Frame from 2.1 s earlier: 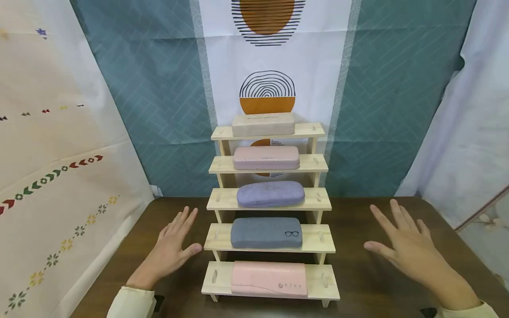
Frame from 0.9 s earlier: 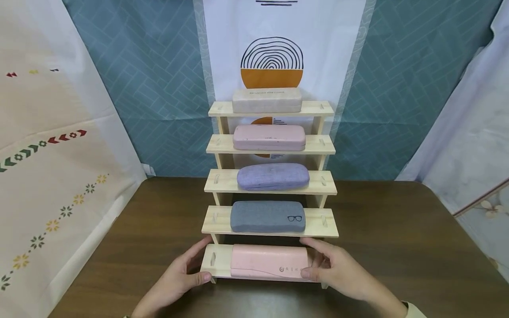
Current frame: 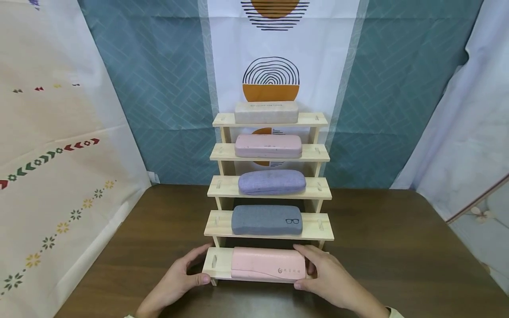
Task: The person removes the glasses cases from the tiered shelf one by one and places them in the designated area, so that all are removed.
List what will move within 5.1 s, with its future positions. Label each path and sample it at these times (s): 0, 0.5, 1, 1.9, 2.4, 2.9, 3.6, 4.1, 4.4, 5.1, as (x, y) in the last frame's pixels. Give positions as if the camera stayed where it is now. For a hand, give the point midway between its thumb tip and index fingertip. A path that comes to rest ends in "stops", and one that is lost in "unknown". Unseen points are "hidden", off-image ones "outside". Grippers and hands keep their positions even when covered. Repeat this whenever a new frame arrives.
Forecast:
peach-pink flap glasses case: (268, 265) (274, 264) (287, 265) (338, 273) (360, 279) (375, 284) (383, 294) (378, 294) (360, 299) (360, 299)
right hand: (291, 265) (299, 265) (312, 261) (368, 270) (388, 276) (406, 277) (412, 288) (408, 289) (414, 278) (327, 220)

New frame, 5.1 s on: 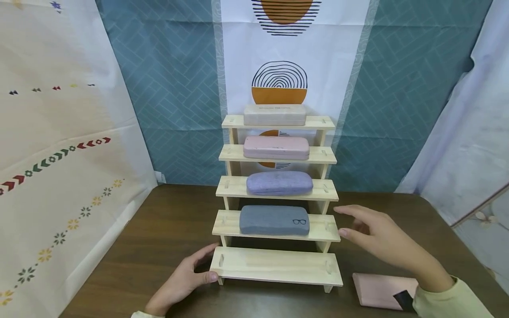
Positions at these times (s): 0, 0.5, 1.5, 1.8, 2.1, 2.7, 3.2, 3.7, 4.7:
blue-gray case with glasses logo: (274, 220) (274, 220) (279, 221) (290, 224) (305, 224) (331, 223) (356, 224) (370, 227) (389, 245)
right hand: (335, 221) (301, 217) (298, 224) (309, 227) (326, 226) (353, 225) (380, 226) (395, 228) (410, 242)

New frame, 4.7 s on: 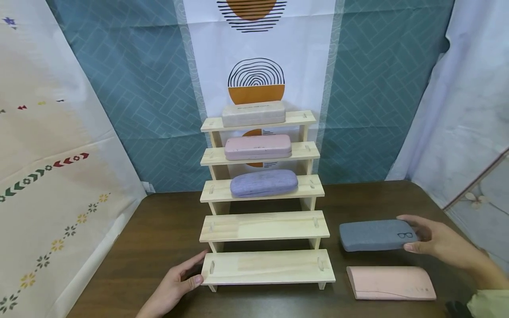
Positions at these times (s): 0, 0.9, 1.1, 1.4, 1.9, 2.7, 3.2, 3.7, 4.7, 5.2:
blue-gray case with glasses logo: (378, 235) (383, 249) (382, 251) (384, 252) (387, 252) (386, 254) (338, 280) stops
right hand: (398, 231) (400, 247) (397, 246) (390, 247) (391, 247) (388, 247) (393, 241) (340, 197) (281, 180) (283, 181)

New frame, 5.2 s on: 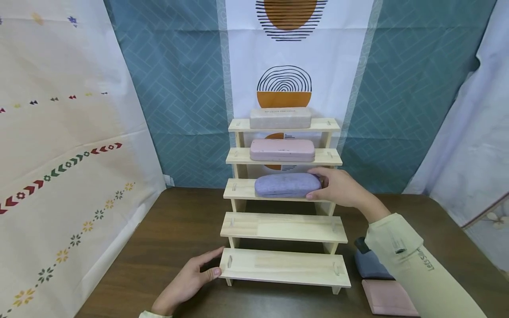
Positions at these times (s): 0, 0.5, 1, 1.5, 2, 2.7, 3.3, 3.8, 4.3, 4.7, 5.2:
purple oval glasses case: (288, 185) (291, 185) (299, 184) (318, 180) (345, 180) (375, 189) (392, 197) (405, 208) (402, 224) (404, 224) (394, 231)
right hand: (305, 184) (307, 186) (316, 184) (335, 181) (363, 182) (394, 192) (410, 202) (418, 214) (413, 225) (413, 226) (403, 234)

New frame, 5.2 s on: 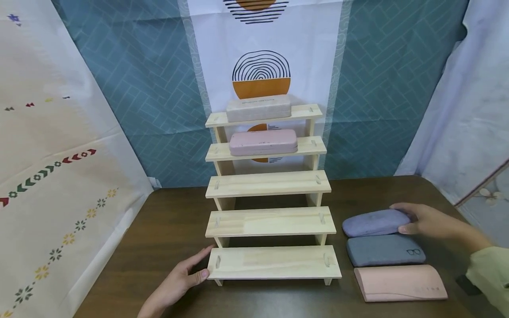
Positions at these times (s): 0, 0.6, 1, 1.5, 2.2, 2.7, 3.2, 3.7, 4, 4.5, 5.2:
purple oval glasses case: (377, 223) (374, 227) (373, 231) (358, 236) stops
mauve-pink rounded glasses case: (263, 142) (263, 142) (263, 142) (263, 142) (263, 142) (264, 144) (264, 143) (264, 142) (272, 141) (283, 142) (317, 142)
right hand: (393, 219) (379, 220) (378, 222) (373, 187) (302, 138) (284, 140) (281, 139) (282, 143) (287, 141) (302, 137) (339, 140)

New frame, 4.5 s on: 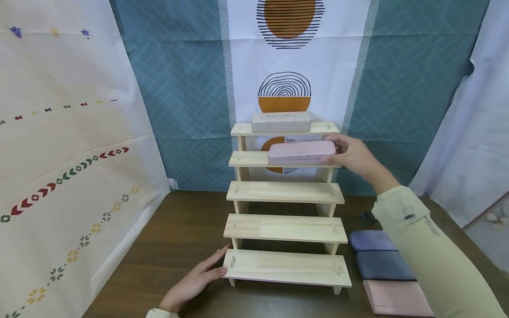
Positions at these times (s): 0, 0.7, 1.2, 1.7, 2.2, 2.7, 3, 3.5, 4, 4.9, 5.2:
mauve-pink rounded glasses case: (301, 153) (333, 155) (350, 157) (365, 160) (367, 161) (378, 163) (379, 175) (375, 194) (372, 211) (372, 218) (372, 220)
right hand: (320, 150) (353, 155) (369, 158) (385, 163) (386, 165) (397, 166) (400, 177) (394, 192) (388, 204) (386, 214) (382, 216)

